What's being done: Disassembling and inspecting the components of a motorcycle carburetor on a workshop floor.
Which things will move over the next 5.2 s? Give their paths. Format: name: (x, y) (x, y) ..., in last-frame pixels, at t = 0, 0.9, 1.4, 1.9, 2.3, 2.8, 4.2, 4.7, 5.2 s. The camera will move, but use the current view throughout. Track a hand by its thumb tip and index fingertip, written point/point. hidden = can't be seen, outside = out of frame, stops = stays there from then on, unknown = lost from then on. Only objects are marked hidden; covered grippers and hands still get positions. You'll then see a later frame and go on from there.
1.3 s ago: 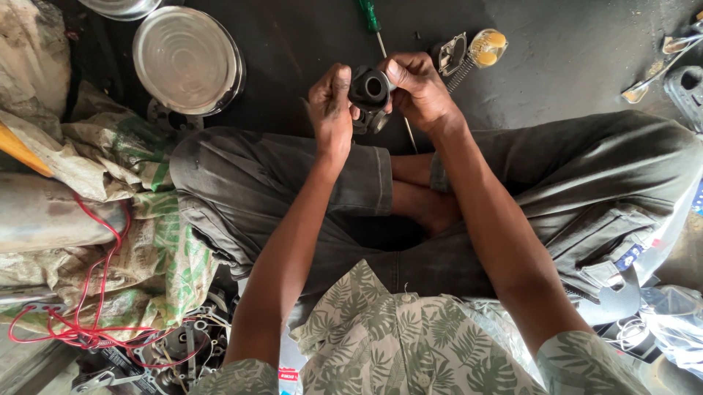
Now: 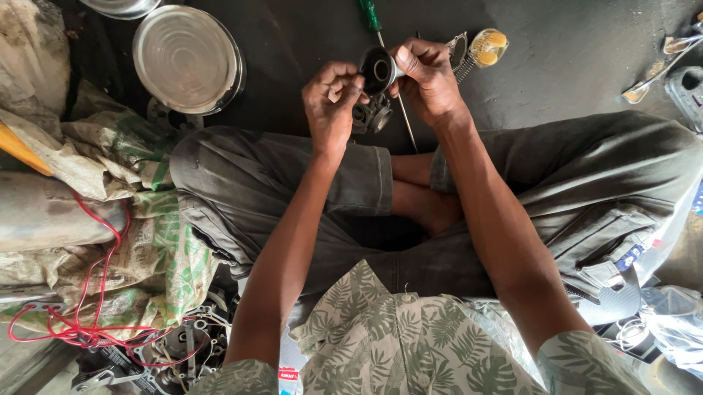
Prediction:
carburetor slide with black rubber diaphragm: (379, 71) (374, 80) (383, 82) (408, 100) (404, 98) (402, 99) (399, 101) (375, 82) (382, 84)
left hand: (362, 76)/(359, 72) (336, 65)/(348, 86) (403, 97)/(377, 49) (404, 103)/(383, 56) (403, 100)/(380, 62) (400, 102)/(377, 67) (400, 101)/(381, 72) (369, 87)/(350, 53) (373, 91)/(363, 59)
right hand: (400, 50)/(390, 63) (393, 55)/(385, 70) (392, 53)/(375, 67) (396, 55)/(375, 67) (397, 44)/(381, 76) (403, 40)/(382, 65) (403, 39)/(379, 66) (395, 42)/(374, 46) (371, 81)/(370, 61)

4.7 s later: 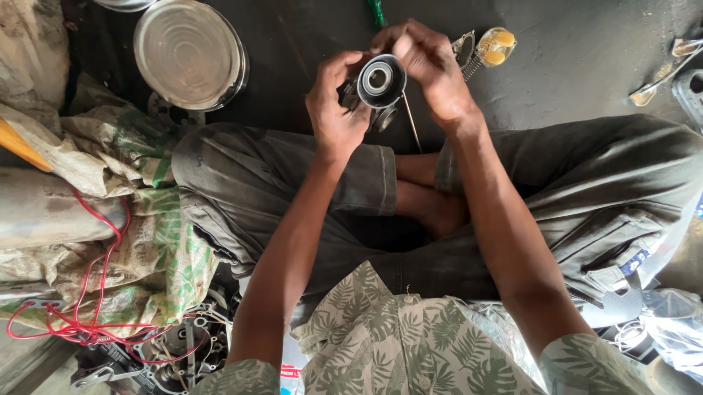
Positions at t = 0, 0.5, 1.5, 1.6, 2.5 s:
left hand: (373, 87)/(355, 52) (378, 91)/(368, 58) (370, 93)/(371, 65) stops
right hand: (401, 41)/(380, 45) (375, 80)/(375, 60) (380, 83)/(374, 68) (380, 83)/(377, 72) (378, 84)/(377, 76)

